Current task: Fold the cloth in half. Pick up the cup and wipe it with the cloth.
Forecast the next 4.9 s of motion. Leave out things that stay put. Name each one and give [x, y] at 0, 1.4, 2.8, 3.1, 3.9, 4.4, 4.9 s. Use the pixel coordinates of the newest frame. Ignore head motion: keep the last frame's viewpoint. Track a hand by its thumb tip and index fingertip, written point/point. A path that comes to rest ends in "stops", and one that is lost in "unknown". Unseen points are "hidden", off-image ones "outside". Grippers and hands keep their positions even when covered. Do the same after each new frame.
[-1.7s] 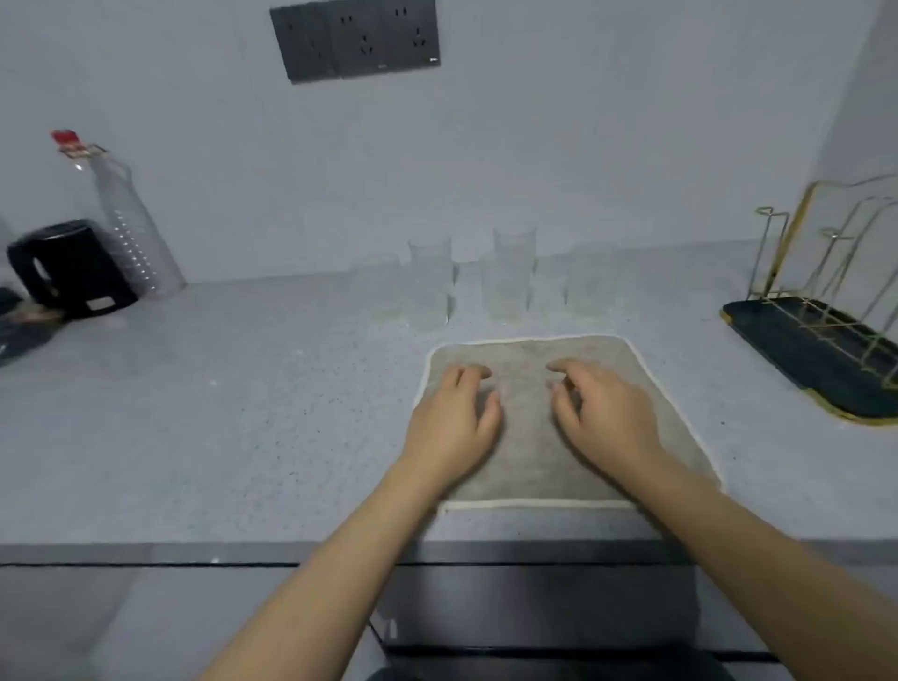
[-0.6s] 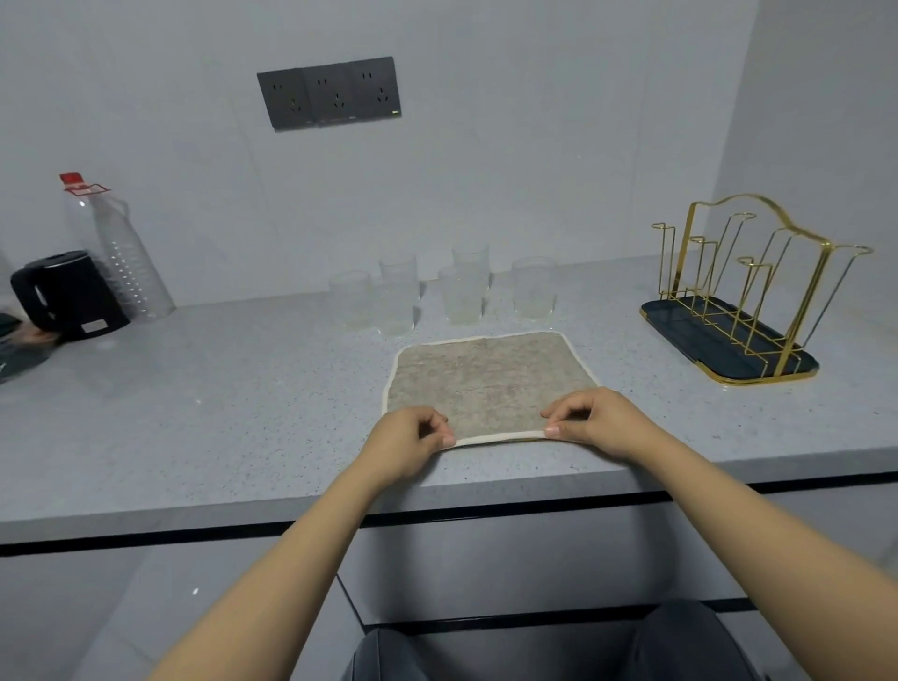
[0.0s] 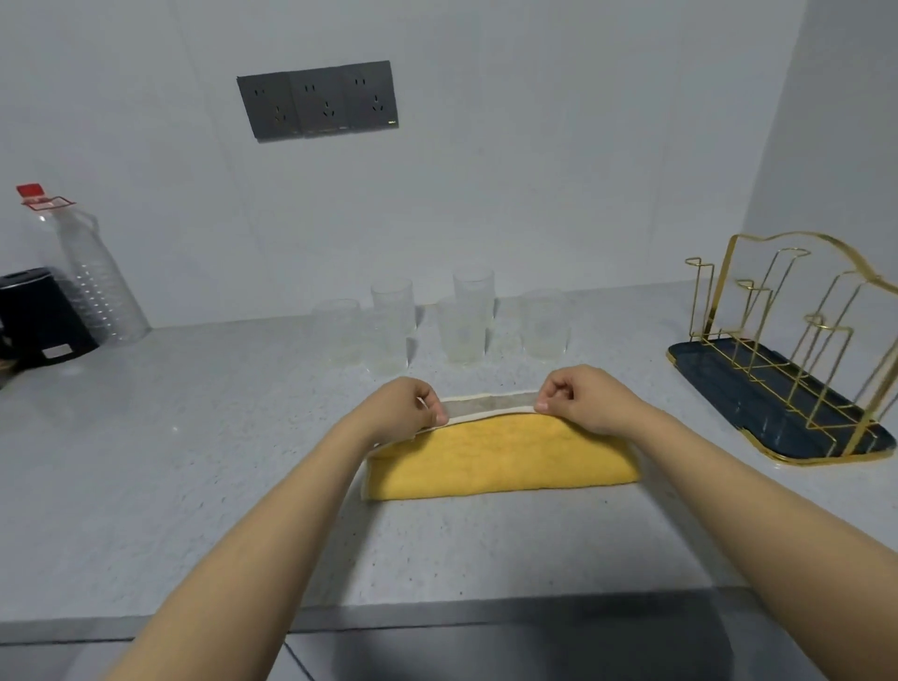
yellow and grey cloth: [501, 452] [480, 434] [462, 405] [482, 401] [498, 420] [503, 422] [510, 425]
clear textured glass cup: [384, 341] [384, 341] [389, 345] [427, 355] [470, 369] [473, 367] [481, 363]
left hand: [443, 414]/[440, 420] [448, 360]/[449, 370] [415, 334]/[367, 328] [446, 322]/[420, 344] [492, 336]/[465, 352] [467, 333]/[479, 349] [470, 325]/[482, 349]
right hand: [534, 404]/[538, 407] [455, 368]/[450, 376] [469, 344]/[440, 357] [491, 327]/[469, 335] [499, 341]/[493, 327] [507, 344]/[500, 333] [519, 338]/[500, 340]

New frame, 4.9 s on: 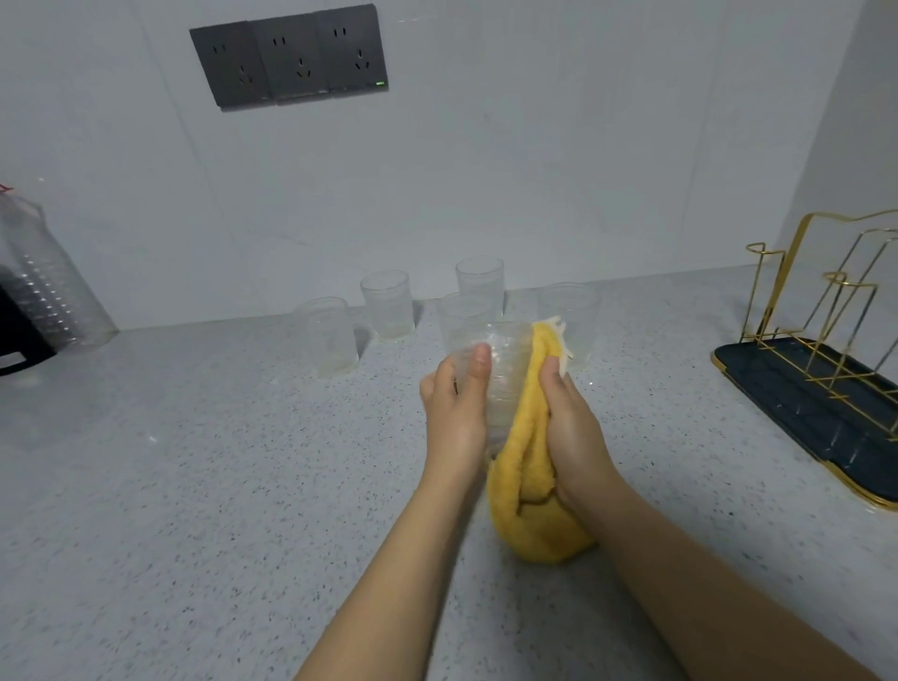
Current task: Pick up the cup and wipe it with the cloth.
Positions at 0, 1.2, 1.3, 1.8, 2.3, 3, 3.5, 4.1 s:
yellow and grey cloth: [529, 452] [522, 455] [533, 458] [531, 458] [528, 460] [573, 485] [573, 457] [568, 482]
clear textured glass cup: [494, 379] [483, 379] [495, 390] [496, 391] [492, 394] [496, 439] [530, 388] [521, 397]
left hand: [481, 337]/[495, 363] [508, 357]/[497, 352] [529, 362]/[508, 352] [529, 360]/[506, 357] [523, 357]/[515, 362] [530, 412]/[524, 409] [506, 366]/[507, 351] [491, 341]/[507, 355]
right hand: [544, 353]/[517, 352] [537, 357]/[516, 341] [554, 347]/[517, 354] [553, 347]/[521, 344] [545, 349]/[515, 345] [518, 404]/[506, 411] [536, 405]/[530, 390] [522, 431]/[499, 395]

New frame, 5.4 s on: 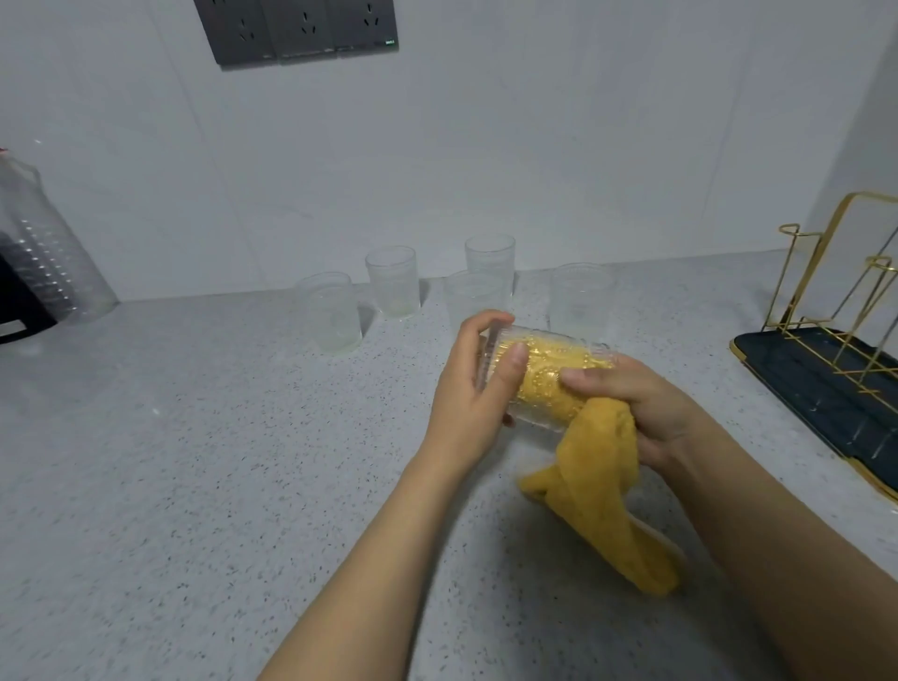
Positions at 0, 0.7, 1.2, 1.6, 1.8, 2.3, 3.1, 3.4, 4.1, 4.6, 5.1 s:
yellow and grey cloth: [596, 456] [583, 494] [583, 490] [596, 481] [596, 481] [599, 474] [570, 467] [533, 458] [544, 459] [551, 456] [550, 455]
clear textured glass cup: [544, 378] [533, 390] [532, 389] [543, 389] [539, 389] [531, 384] [471, 358] [480, 356] [491, 357] [505, 359] [506, 357]
left hand: [525, 343]/[521, 313] [506, 329]/[517, 352] [511, 333]/[517, 345] [523, 331]/[529, 331] [532, 345]/[523, 345] [518, 335]/[545, 372] [448, 302]/[473, 304] [480, 326]/[518, 334] [498, 328]/[532, 334] [517, 332]/[494, 331] [526, 344]/[479, 325]
right hand: [577, 401]/[524, 368] [513, 438]/[496, 388] [527, 425]/[502, 384] [549, 418]/[516, 379] [554, 404]/[515, 375] [550, 388]/[565, 376] [561, 332]/[539, 363] [536, 352]/[520, 332] [561, 344]/[514, 352] [580, 340]/[527, 350] [583, 343]/[530, 352]

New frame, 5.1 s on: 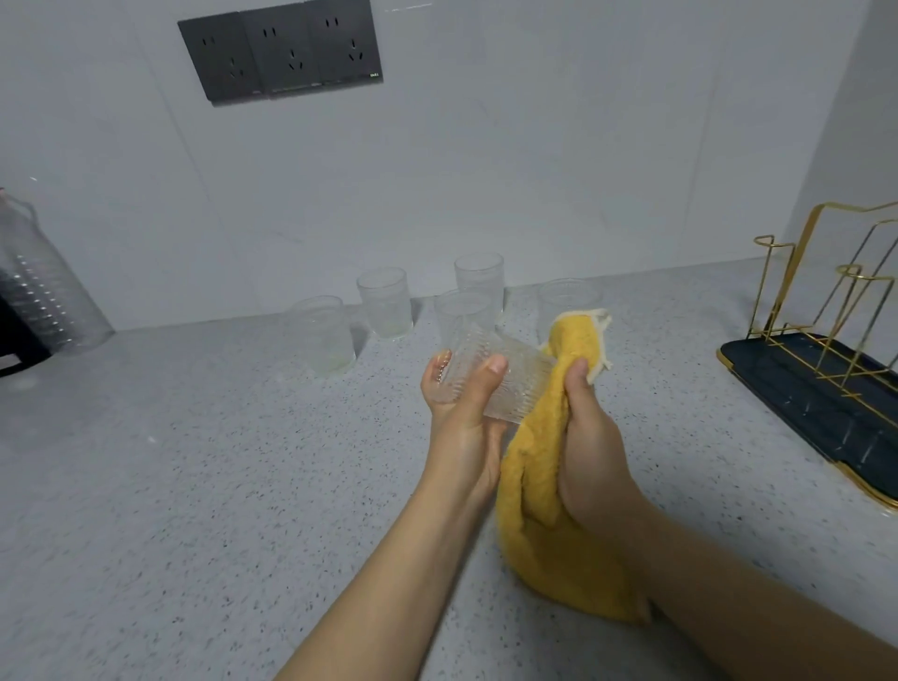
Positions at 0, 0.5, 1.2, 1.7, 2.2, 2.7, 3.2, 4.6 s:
yellow and grey cloth: [542, 470] [570, 466] [589, 496] [587, 488] [590, 487] [592, 486] [590, 485] [596, 477]
clear textured glass cup: [495, 375] [492, 408] [545, 421] [545, 394] [550, 391] [551, 387] stops
left hand: [513, 362]/[469, 344] [531, 384]/[476, 345] [569, 386]/[553, 372] [528, 366]/[560, 388] [536, 367]/[554, 390] [558, 381]/[534, 380] [569, 396]/[534, 380] [550, 374]/[570, 383]
right hand: [569, 359]/[518, 369] [615, 320]/[596, 311] [602, 322]/[598, 382] [607, 317]/[607, 371] [612, 317]/[611, 374] [620, 314]/[616, 371] [623, 314]/[619, 371] [620, 313]/[617, 361]

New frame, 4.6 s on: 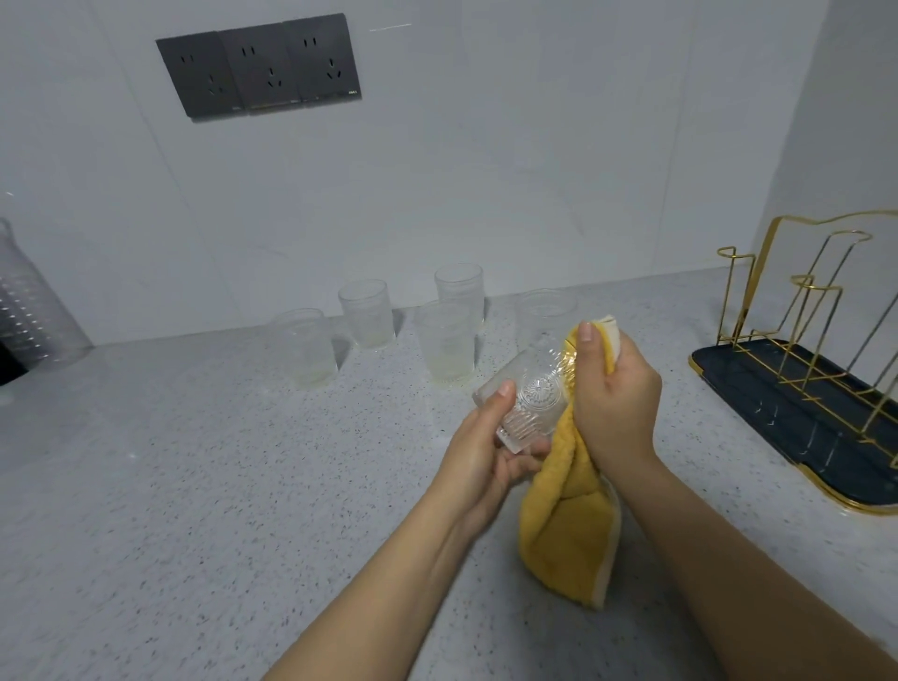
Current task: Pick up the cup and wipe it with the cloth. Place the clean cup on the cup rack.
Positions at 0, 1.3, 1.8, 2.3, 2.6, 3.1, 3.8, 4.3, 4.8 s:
yellow and grey cloth: [567, 484] [832, 425] [834, 424] [827, 428] [823, 439] [708, 447] [629, 413] [596, 437] [604, 426]
clear textured glass cup: [530, 393] [727, 250] [722, 290] stops
clear textured glass cup: [546, 319] [546, 319] [546, 319] [546, 319] [546, 319] [546, 319] [544, 331] [532, 406] [558, 418]
left hand: [522, 384]/[543, 392] [766, 231]/[694, 192] [778, 277]/[708, 223] [777, 282]/[706, 222] [766, 282]/[694, 229] [591, 331]/[529, 312] [576, 335]/[522, 318] [546, 373]/[524, 387] [570, 379]/[559, 376]
right hand: [587, 324]/[585, 370] outside/[891, 295] outside/[873, 309] outside/[864, 314] outside/[879, 303] [769, 331]/[724, 342] [658, 337]/[641, 341] [593, 374]/[563, 359] [602, 361]/[557, 375]

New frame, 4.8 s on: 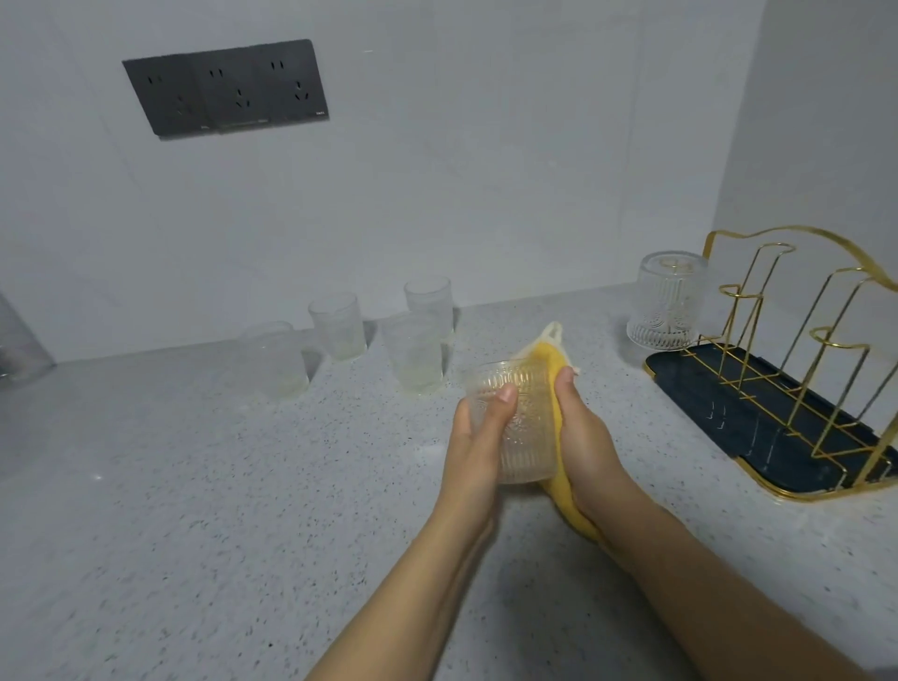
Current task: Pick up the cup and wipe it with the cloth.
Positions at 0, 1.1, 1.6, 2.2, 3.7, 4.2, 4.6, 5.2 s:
yellow and grey cloth: [557, 428] [559, 439] [548, 433] [552, 429] [585, 455] [567, 472] [577, 483] [563, 505]
clear textured glass cup: [512, 421] [515, 428] [505, 424] [509, 423] [539, 443] [504, 447] [523, 436] [514, 451]
left hand: [521, 385]/[515, 382] [535, 398]/[516, 381] [535, 399]/[510, 384] [545, 406]/[513, 383] [556, 441]/[556, 415] [528, 449]/[506, 414] [492, 389]/[501, 384] [490, 396]/[507, 436]
right hand: [553, 366]/[514, 381] [556, 366]/[514, 393] [557, 364]/[520, 377] [559, 368]/[523, 375] [595, 356]/[549, 394] [524, 399]/[500, 404] [542, 461]/[520, 440] [500, 498]/[472, 471]

